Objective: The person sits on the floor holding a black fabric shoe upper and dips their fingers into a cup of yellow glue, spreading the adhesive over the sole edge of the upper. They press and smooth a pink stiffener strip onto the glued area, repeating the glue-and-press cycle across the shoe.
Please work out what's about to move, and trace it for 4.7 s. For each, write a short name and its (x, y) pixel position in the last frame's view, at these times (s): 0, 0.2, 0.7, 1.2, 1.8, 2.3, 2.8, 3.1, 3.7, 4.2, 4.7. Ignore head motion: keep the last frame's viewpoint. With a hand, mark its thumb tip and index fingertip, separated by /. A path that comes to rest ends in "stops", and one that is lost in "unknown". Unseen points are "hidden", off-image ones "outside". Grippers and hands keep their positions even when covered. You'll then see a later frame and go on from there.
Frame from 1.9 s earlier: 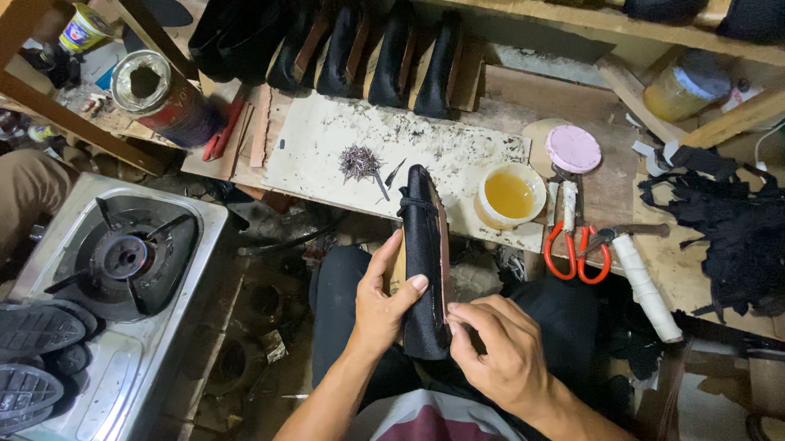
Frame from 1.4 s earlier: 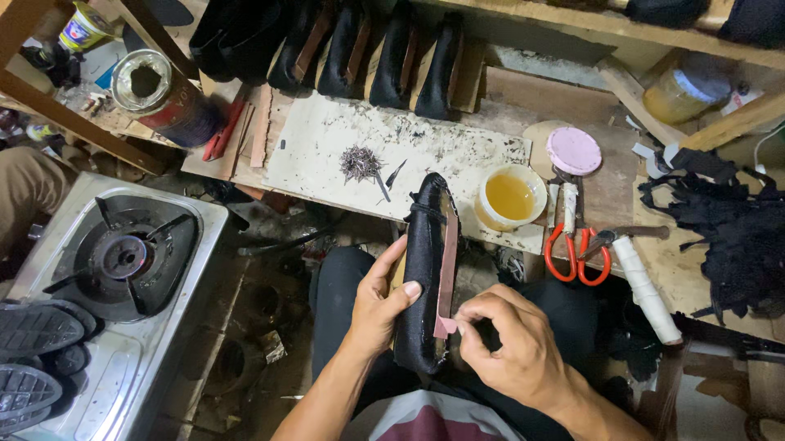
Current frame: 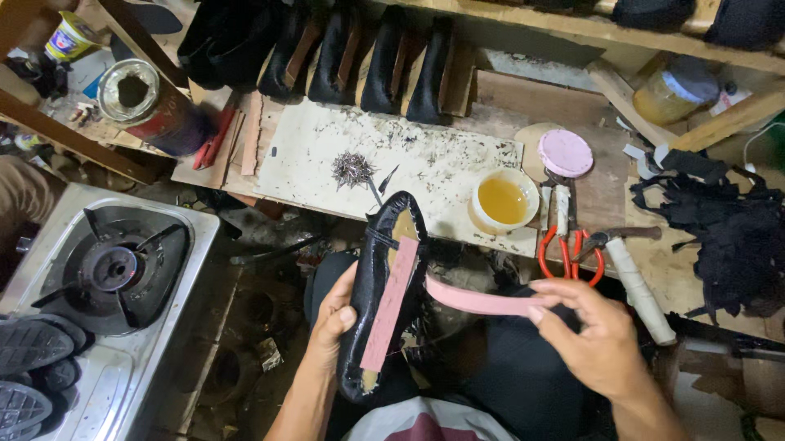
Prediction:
black fabric shoe on a wooden last: (383, 295) (380, 291) (373, 289) (397, 296) (422, 299) (430, 297) (437, 318) (410, 279) (422, 267) (438, 269) (438, 274)
thin pink peel-off strip: (480, 301) (475, 298) (453, 322) (430, 346) stops
left hand: (351, 310)/(371, 257) (349, 303)/(370, 255) (337, 298)/(363, 256) (362, 302)/(394, 259) (388, 299)/(422, 259) (397, 301)/(420, 256) (403, 328)/(430, 275) (380, 284)/(396, 253) (396, 286)/(401, 241) (412, 280)/(421, 237) (413, 282)/(421, 243)
right hand: (534, 311)/(538, 282) (531, 307)/(536, 275) (491, 314)/(487, 284) (483, 226)/(504, 187) (494, 285)/(465, 253) (451, 314)/(442, 276) (493, 275)/(488, 245) (477, 259)/(479, 241) (500, 245)/(493, 252) (446, 358)/(426, 328) (441, 375)/(422, 349)

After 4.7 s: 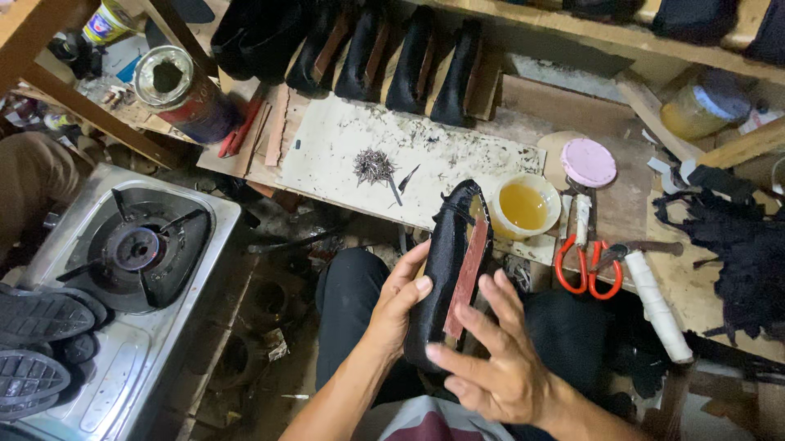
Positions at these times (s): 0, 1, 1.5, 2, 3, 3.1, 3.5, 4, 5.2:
black fabric shoe on a wooden last: (451, 276) (452, 284) (445, 284) (435, 277) (452, 286) (453, 282) (415, 247) (397, 302) (432, 311)
left hand: (427, 282)/(436, 244) (429, 288)/(439, 250) (416, 278)/(440, 248) (402, 269)/(429, 245) (428, 273)/(452, 250) (429, 274)/(454, 249) (397, 283)/(399, 227) (351, 267)/(429, 267) (409, 301)/(436, 257)
right hand: (452, 375)/(433, 348) (453, 374)/(438, 350) (459, 359)/(450, 334) (515, 221)/(527, 210) (449, 372)/(430, 347) (446, 376)/(427, 353) (442, 379)/(490, 290) (495, 262)/(512, 218) (478, 268)/(475, 236)

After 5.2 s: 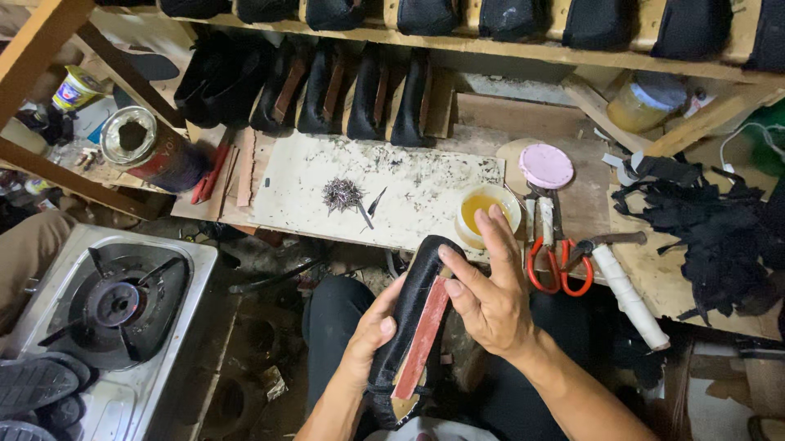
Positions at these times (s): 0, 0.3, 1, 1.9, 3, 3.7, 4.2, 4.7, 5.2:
left hand: (388, 322)/(414, 275) (389, 320)/(413, 275) (366, 310)/(402, 271) (392, 320)/(409, 278) (399, 324)/(406, 275) (379, 301)/(393, 269) (377, 320)/(389, 273) (395, 319)/(410, 273) (393, 308)/(407, 266)
right hand: (451, 281)/(443, 250) (444, 287)/(438, 262) (461, 266)/(462, 253) (457, 282)/(445, 246) (448, 288)/(440, 264) (439, 299)/(434, 277) (479, 234)/(493, 242) (448, 318)/(422, 290) (441, 336)/(420, 305)

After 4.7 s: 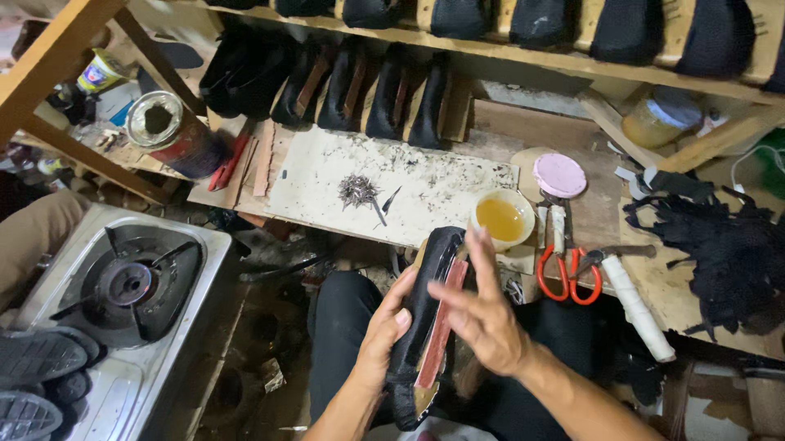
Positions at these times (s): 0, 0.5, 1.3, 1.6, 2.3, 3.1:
black fabric shoe on a wooden last: (429, 325) (432, 315) (417, 318) (431, 310) (429, 313) (417, 311)
left hand: (404, 315)/(419, 271) (403, 305)/(416, 264) (385, 307)/(404, 268) (399, 300)/(416, 258) (405, 295)/(420, 258) (383, 292)/(407, 261)
right hand: (457, 317)/(433, 288) (450, 334)/(430, 303) (491, 238)/(503, 234) (434, 375)/(415, 334) (441, 355)/(427, 332) (489, 235)/(502, 222)

